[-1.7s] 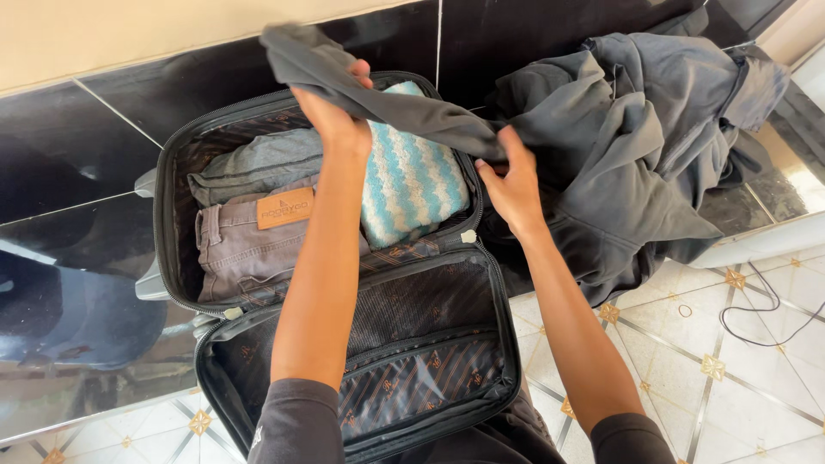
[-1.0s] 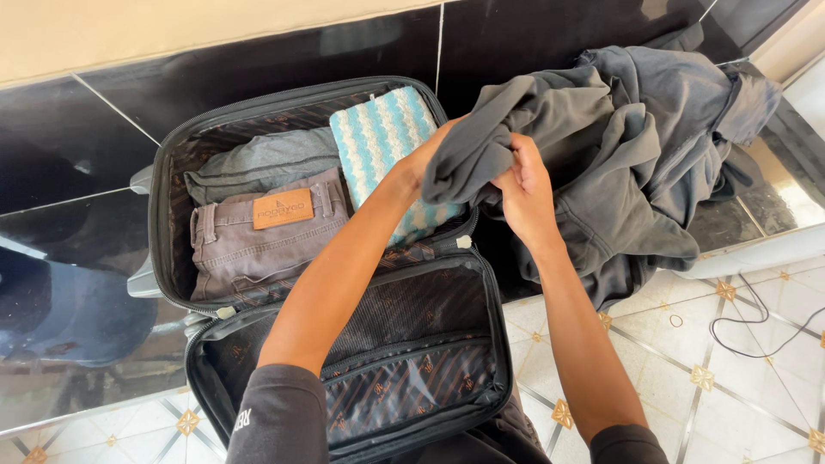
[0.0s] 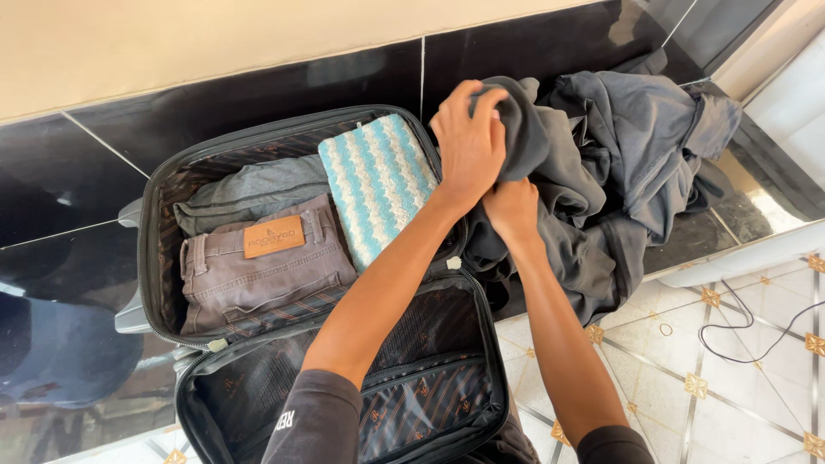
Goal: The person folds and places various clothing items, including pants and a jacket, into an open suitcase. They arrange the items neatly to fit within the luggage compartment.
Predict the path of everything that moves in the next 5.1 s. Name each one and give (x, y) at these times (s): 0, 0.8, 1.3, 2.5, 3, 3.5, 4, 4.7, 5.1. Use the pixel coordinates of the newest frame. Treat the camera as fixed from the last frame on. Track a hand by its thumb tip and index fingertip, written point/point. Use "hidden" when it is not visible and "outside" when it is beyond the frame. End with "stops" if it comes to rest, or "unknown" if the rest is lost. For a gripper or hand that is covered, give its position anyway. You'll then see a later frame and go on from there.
dark gray-green fleece jacket: (541, 187) (528, 168) (520, 168) (524, 181) (522, 196) stops
gray trousers: (644, 135) (644, 135) (644, 135) (650, 144) (570, 153) (476, 144) (419, 170) (420, 186) (378, 182)
left hand: (495, 117)/(503, 93) (521, 151)/(516, 137) (537, 161)/(534, 129) (543, 183)/(543, 117) (492, 97)/(486, 54) (390, 113)/(388, 73) (296, 144)/(298, 103) (211, 179)/(210, 145) (108, 169)/(100, 150)
right hand: (489, 181)/(494, 173) (476, 159)/(485, 136) (486, 149)/(486, 132) (657, 117)/(645, 110) (480, 189)/(475, 149) (504, 187)/(551, 167) (417, 166)/(430, 158) (318, 240)/(319, 204) (363, 211)/(367, 185)

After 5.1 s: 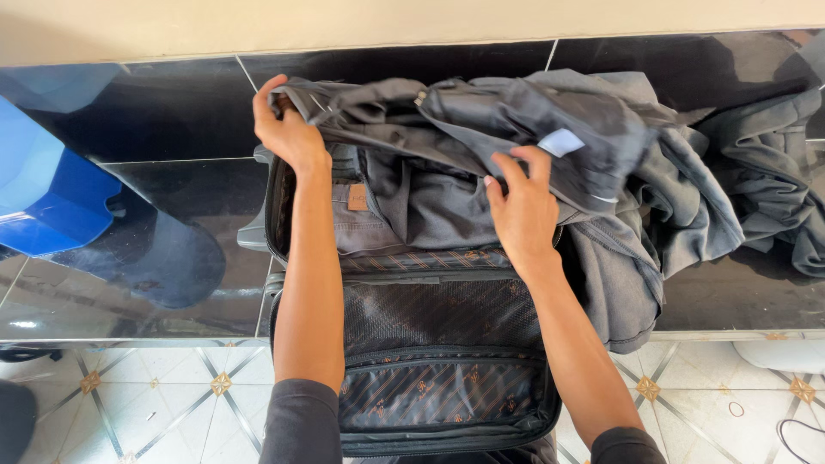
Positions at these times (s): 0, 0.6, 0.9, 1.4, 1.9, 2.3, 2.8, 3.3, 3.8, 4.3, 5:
gray trousers: (516, 155) (525, 159) (530, 163) (526, 164) (531, 164) (535, 170) (529, 171) (528, 172) (532, 172) (504, 161) (501, 166)
left hand: (284, 95)/(284, 77) (364, 110)/(364, 79) (381, 117)/(379, 108) (390, 139)/(412, 124) (405, 139)/(392, 141) (421, 136)/(420, 122) (435, 155)/(445, 140) (445, 163)/(456, 149) (443, 146)/(438, 131) (269, 101)/(282, 91) (419, 119)/(414, 116)
right hand: (487, 181)/(498, 157) (492, 139)/(492, 147) (531, 112)/(520, 121) (488, 145)/(493, 109) (460, 169)/(461, 152) (451, 167)/(451, 152) (474, 152)/(484, 143) (475, 153)/(485, 144) (459, 153)/(456, 129) (517, 157)/(522, 149) (464, 132)/(454, 122)

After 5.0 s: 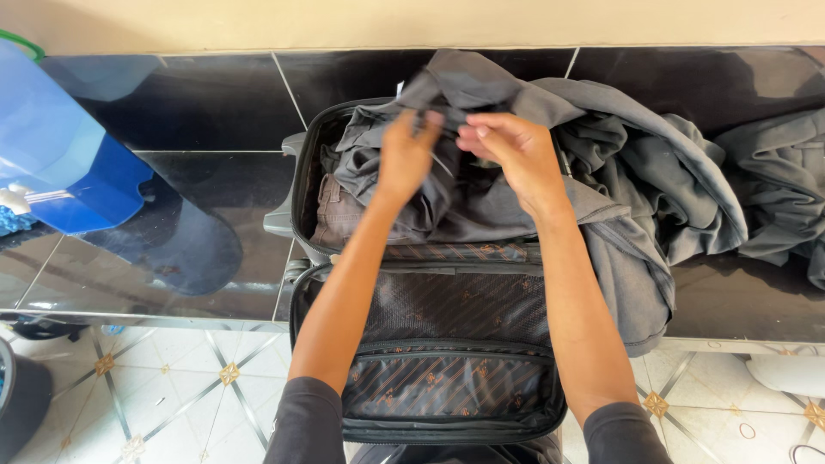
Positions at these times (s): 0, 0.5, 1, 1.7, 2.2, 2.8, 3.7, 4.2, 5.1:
gray trousers: (516, 168) (481, 149) (466, 148) (499, 162) (484, 161) (497, 166) (489, 151) (485, 137) (476, 169)
left hand: (437, 119)/(433, 116) (253, 122)/(283, 96) (223, 153)/(239, 128) (420, 173)/(432, 133) (338, 144)/(339, 112) (368, 145)/(371, 117) (391, 204)/(364, 218) (361, 191)/(361, 185) (200, 209)/(212, 203)
right hand: (481, 132)/(471, 123) (536, 142)/(576, 99) (612, 66)/(619, 92) (550, 172)/(555, 143) (592, 72)/(593, 82) (635, 167)/(636, 169) (541, 190)/(549, 171) (616, 109)/(618, 102) (549, 203)/(548, 197)

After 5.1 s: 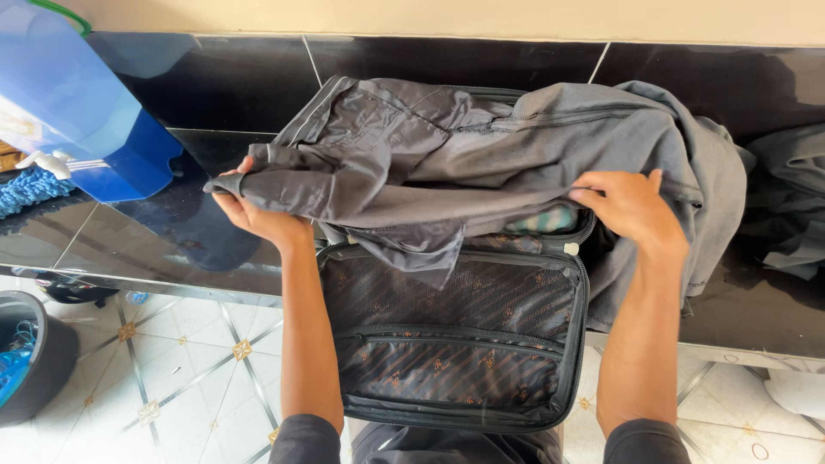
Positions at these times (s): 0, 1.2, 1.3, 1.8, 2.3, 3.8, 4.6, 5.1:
gray trousers: (503, 161) (505, 172) (503, 160) (502, 172) (505, 177) (517, 172) (501, 170) (509, 179)
left hand: (233, 182)/(245, 177) (309, 59)/(309, 83) (295, 37)/(300, 62) (316, 66)/(293, 39) (359, 173)/(360, 163) (302, 215)/(313, 180) (320, 205)/(336, 190) (417, 179)/(399, 141)
right hand: (574, 201)/(573, 195) (551, 153)/(567, 128) (568, 116)/(584, 113) (609, 93)/(624, 78) (574, 137)/(577, 136) (586, 169)/(588, 168) (530, 202)/(531, 189) (448, 184)/(461, 144)

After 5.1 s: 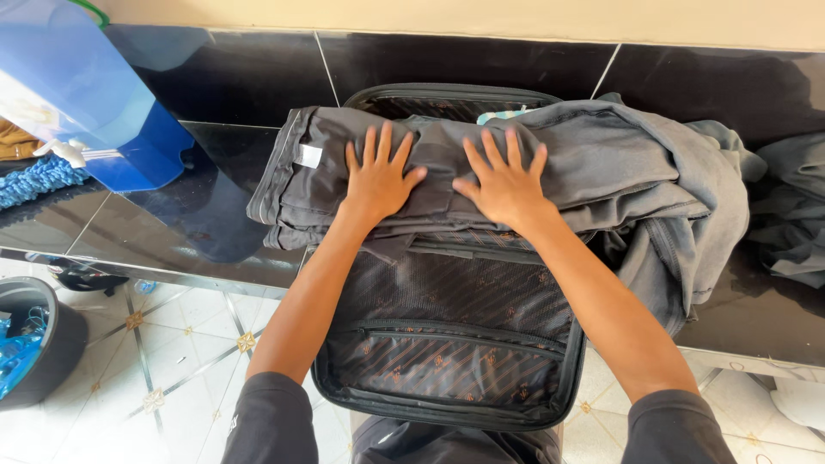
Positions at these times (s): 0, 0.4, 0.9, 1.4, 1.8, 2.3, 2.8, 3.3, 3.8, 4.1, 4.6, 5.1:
gray trousers: (516, 174) (517, 166) (516, 170) (495, 172) (495, 171) (533, 169) (549, 178) (541, 169) (547, 174) (533, 155) (544, 158) (550, 164)
left hand: (424, 172)/(407, 134) (378, 144)/(368, 126) (298, 158)/(283, 168) (237, 155)/(240, 146) (249, 163)/(230, 128) (328, 103)/(323, 48) (451, 171)/(447, 127) (402, 121)/(377, 104) (422, 165)/(401, 129) (383, 123)/(348, 67) (411, 178)/(402, 183) (378, 123)/(380, 142)
right hand: (455, 178)/(468, 138) (469, 184)/(496, 153) (401, 192)/(404, 160) (406, 194)/(416, 165) (392, 191)/(402, 158) (445, 108)/(409, 113) (503, 130)/(456, 147) (490, 137)/(485, 125) (503, 165)/(510, 116) (482, 134)/(500, 90) (497, 136)/(513, 101) (496, 145)/(523, 97)

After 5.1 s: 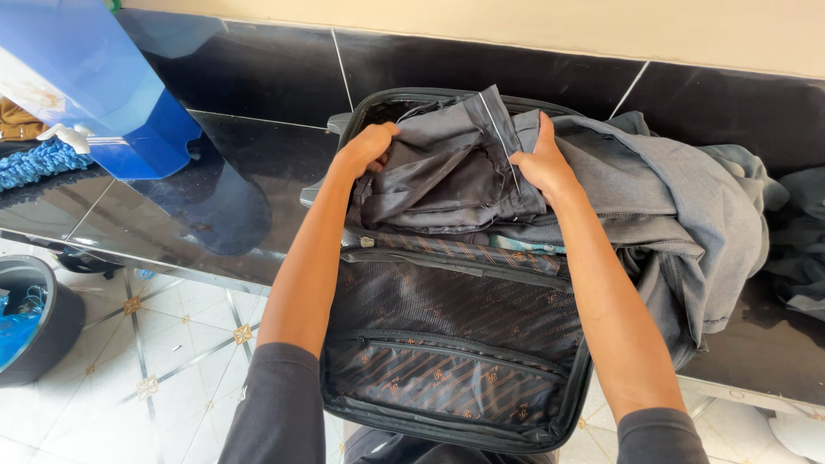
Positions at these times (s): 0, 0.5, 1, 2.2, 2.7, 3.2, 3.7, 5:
gray trousers: (567, 180) (566, 181) (565, 183) (562, 184) (498, 192) (503, 192) (517, 188) (514, 180)
left hand: (394, 128)/(394, 147) (405, 122)/(407, 128) (398, 105)/(400, 121) (411, 137)/(406, 123) (332, 129)/(323, 117) (429, 145)/(418, 114) (490, 199)/(491, 150) (539, 225)/(562, 178)
right hand: (514, 158)/(544, 111) (397, 235)/(400, 183) (445, 210)/(426, 195) (467, 182)/(480, 149) (442, 169)/(443, 151) (573, 169)/(570, 156) (614, 124)/(605, 102) (705, 211)/(717, 167)

